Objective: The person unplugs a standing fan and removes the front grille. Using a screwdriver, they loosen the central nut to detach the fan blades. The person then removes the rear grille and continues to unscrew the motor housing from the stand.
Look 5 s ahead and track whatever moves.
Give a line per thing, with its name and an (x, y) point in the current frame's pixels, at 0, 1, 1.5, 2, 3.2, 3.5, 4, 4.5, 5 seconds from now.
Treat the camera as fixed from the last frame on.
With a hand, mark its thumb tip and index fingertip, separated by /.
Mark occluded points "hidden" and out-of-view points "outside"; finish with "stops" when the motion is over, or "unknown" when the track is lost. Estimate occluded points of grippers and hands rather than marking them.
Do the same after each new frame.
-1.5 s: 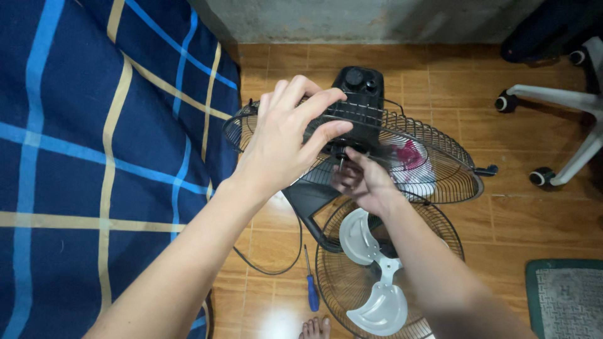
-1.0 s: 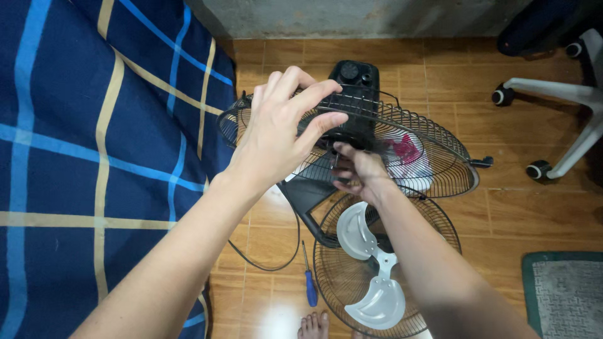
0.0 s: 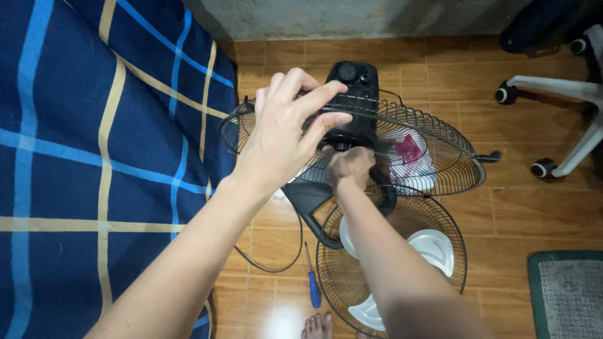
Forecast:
left hand: (345, 121)/(341, 92) (346, 128)/(344, 96) (346, 131)/(343, 98) (348, 127)/(345, 94) (349, 132)/(344, 99) (347, 126)/(340, 96) (341, 128)/(341, 97) (345, 132)/(347, 100) (345, 133)/(347, 102)
right hand: (324, 148)/(353, 157) (337, 146)/(339, 151) (329, 148)/(358, 151) (342, 152)/(345, 157) (344, 147)/(342, 155) (354, 146)/(345, 152) (348, 148)/(348, 151) (328, 150)/(370, 147) (353, 149)/(346, 153)

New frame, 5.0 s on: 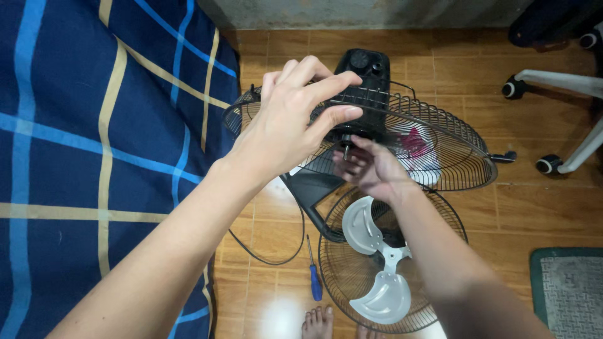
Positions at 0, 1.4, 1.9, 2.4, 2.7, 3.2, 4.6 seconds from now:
black wire rear fan grille: (360, 137) (352, 133) (361, 140) (373, 141) (377, 148) (372, 150) (385, 140)
black plastic grille lock nut: (349, 138) (347, 135) (352, 138) (352, 127) (354, 129) (352, 133) (353, 123)
left hand: (354, 116)/(357, 83) (347, 118)/(350, 84) (354, 124)/(355, 91) (355, 101)/(350, 78) (361, 103)/(354, 79) (360, 105)/(355, 82) (367, 81)/(361, 56)
right hand: (357, 136)/(349, 141) (350, 133)/(349, 140) (342, 132)/(343, 139) (339, 129)/(347, 138) (332, 131)/(351, 142) (364, 130)/(342, 144) (360, 123)/(343, 139)

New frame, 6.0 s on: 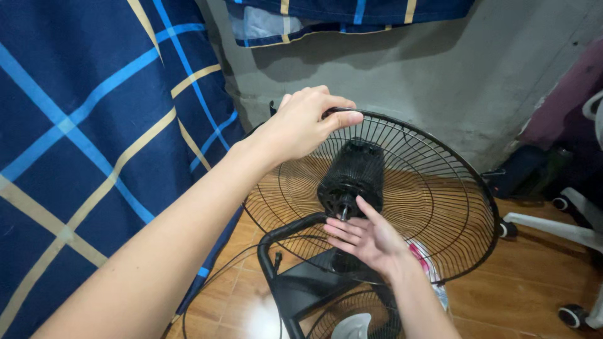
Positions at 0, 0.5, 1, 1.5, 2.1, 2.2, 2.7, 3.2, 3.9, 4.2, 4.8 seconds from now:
left hand: (359, 120)/(351, 112) (355, 125)/(348, 116) (354, 124)/(347, 115) (358, 116)/(347, 109) (353, 139)/(349, 106) (347, 124)/(350, 106) (341, 111)/(345, 105) (348, 110)/(350, 107) (346, 113)/(352, 101) (345, 112)/(352, 104) (337, 109)/(346, 108)
right hand: (360, 197)/(341, 221) (350, 198)/(351, 210) (352, 198)/(339, 218) (335, 197)/(352, 218) (356, 197)/(330, 215) (352, 194)/(325, 211) (327, 196)/(332, 207) (363, 202)/(337, 207) (351, 193)/(339, 200) (355, 195)/(327, 202) (355, 197)/(330, 203)

